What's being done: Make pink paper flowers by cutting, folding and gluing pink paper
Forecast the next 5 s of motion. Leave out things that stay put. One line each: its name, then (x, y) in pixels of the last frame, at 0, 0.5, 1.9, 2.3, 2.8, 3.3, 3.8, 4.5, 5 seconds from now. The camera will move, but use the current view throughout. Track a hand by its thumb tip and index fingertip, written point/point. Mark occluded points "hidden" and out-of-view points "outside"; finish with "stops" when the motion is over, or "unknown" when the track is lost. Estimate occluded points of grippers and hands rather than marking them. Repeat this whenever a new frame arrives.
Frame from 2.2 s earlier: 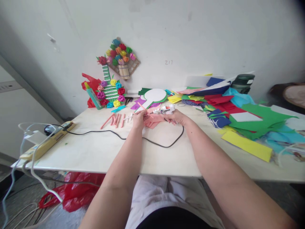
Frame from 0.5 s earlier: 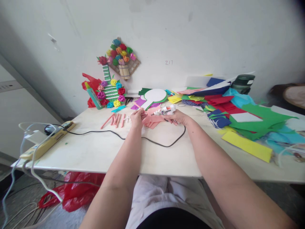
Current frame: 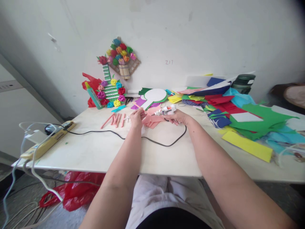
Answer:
right hand: (163, 117)/(167, 119) (166, 112)/(168, 117) (163, 116)/(166, 120) (167, 115)/(170, 120) (167, 113)/(168, 118) (166, 113)/(167, 118) (164, 115)/(167, 120) (167, 115)/(170, 120) (167, 113)/(167, 119)

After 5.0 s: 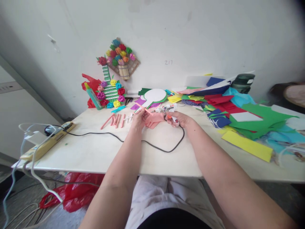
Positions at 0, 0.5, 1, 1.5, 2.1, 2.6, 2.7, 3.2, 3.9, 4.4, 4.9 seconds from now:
white hot glue gun: (167, 111) (172, 111) (176, 109) (178, 110) (176, 111) (185, 117) stops
thin rolled pink paper tube: (144, 109) (144, 109) (145, 110) (146, 109) (147, 109) (147, 110) (147, 110) (145, 109) (130, 112) (131, 114) (132, 115)
left hand: (145, 109)/(145, 108) (141, 108)/(142, 108) (144, 108)/(145, 107) (146, 109)/(147, 109) (148, 109)/(148, 111) (149, 110)/(148, 112) (149, 110)/(148, 111) (144, 108)/(145, 108) (131, 111)/(130, 111) (132, 117)/(132, 115) (132, 118)/(131, 117)
right hand: (166, 113)/(167, 119) (168, 111)/(170, 117) (177, 114)/(178, 112) (177, 114)/(182, 113) (178, 109)/(179, 109) (166, 113)/(168, 115) stops

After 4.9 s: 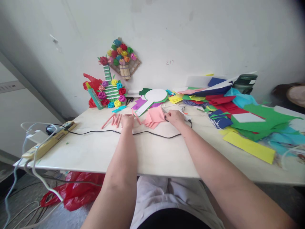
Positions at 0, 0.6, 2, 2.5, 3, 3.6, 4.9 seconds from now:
left hand: (133, 118)/(132, 117) (132, 116)/(133, 119) (159, 112)/(157, 119) (161, 114)/(157, 117) (158, 111)/(157, 119) (160, 115)/(157, 116) (144, 105)/(143, 109)
right hand: (166, 114)/(168, 117) (166, 114)/(168, 117) (166, 114)/(166, 116) (163, 113)/(164, 116) (159, 112)/(157, 115) (159, 112)/(156, 113) (155, 120)/(152, 120)

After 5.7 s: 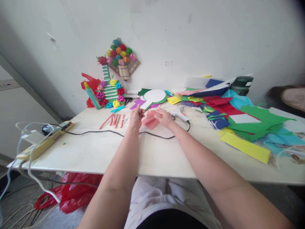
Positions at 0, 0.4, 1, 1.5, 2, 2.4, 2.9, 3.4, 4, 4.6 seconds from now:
pink paper sheet: (151, 117) (153, 116) (151, 117) (151, 118) (157, 115) (163, 113) (162, 111) (160, 116) (156, 120) (155, 120)
left hand: (140, 105)/(140, 112) (153, 115)/(151, 107) (146, 109)/(147, 108) (144, 108)/(144, 109) (152, 115)/(153, 113) (158, 123)/(156, 118) (155, 124)/(158, 121) (156, 121)/(155, 119) (154, 113)/(151, 117) (147, 107)/(147, 109)
right hand: (155, 116)/(151, 112) (158, 113)/(154, 111) (159, 121)/(157, 122) (159, 120)/(157, 114) (169, 107)/(167, 105) (173, 103)/(171, 97) (168, 104)/(167, 106) (164, 108)/(165, 110) (159, 112)/(160, 115) (160, 112)/(165, 115)

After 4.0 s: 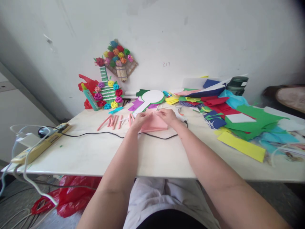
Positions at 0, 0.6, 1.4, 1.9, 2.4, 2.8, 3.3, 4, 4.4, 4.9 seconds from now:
left hand: (152, 114)/(149, 117) (145, 108)/(145, 110) (149, 111)/(146, 113) (150, 112)/(145, 115) (146, 109)/(146, 113) (147, 108)/(150, 114) (149, 111)/(147, 105) (149, 112)/(148, 115) (151, 113)/(149, 117) (150, 117)/(148, 120)
right hand: (157, 113)/(158, 115) (158, 112)/(163, 115) (157, 116)/(160, 118) (156, 116)/(162, 119) (157, 115)/(161, 117) (157, 114)/(163, 117) (158, 111)/(163, 115) (159, 111)/(165, 115) (167, 106)/(168, 112) (166, 107)/(165, 111)

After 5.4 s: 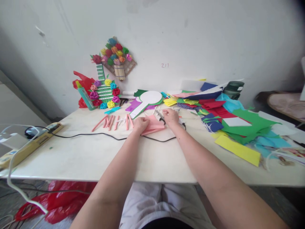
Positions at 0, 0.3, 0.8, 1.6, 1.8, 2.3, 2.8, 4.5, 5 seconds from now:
thin white stick: hidden hidden hidden (157, 107) (155, 107) (153, 103) (151, 111) (150, 114) (150, 114)
left hand: (148, 121)/(146, 124) (149, 122)/(146, 125) (149, 122)/(147, 125) (149, 122)/(147, 125) (149, 122)/(147, 125) (148, 118)/(147, 121) (146, 115)/(146, 115) (143, 115)/(143, 114) (146, 116)/(146, 117)
right hand: (164, 112)/(163, 112) (160, 115)/(160, 115) (160, 114)/(160, 114) (156, 115)/(154, 115) (155, 115)/(152, 114) (159, 105)/(157, 104) (159, 112)/(157, 111) (157, 113)/(156, 113) (157, 111)/(160, 115)

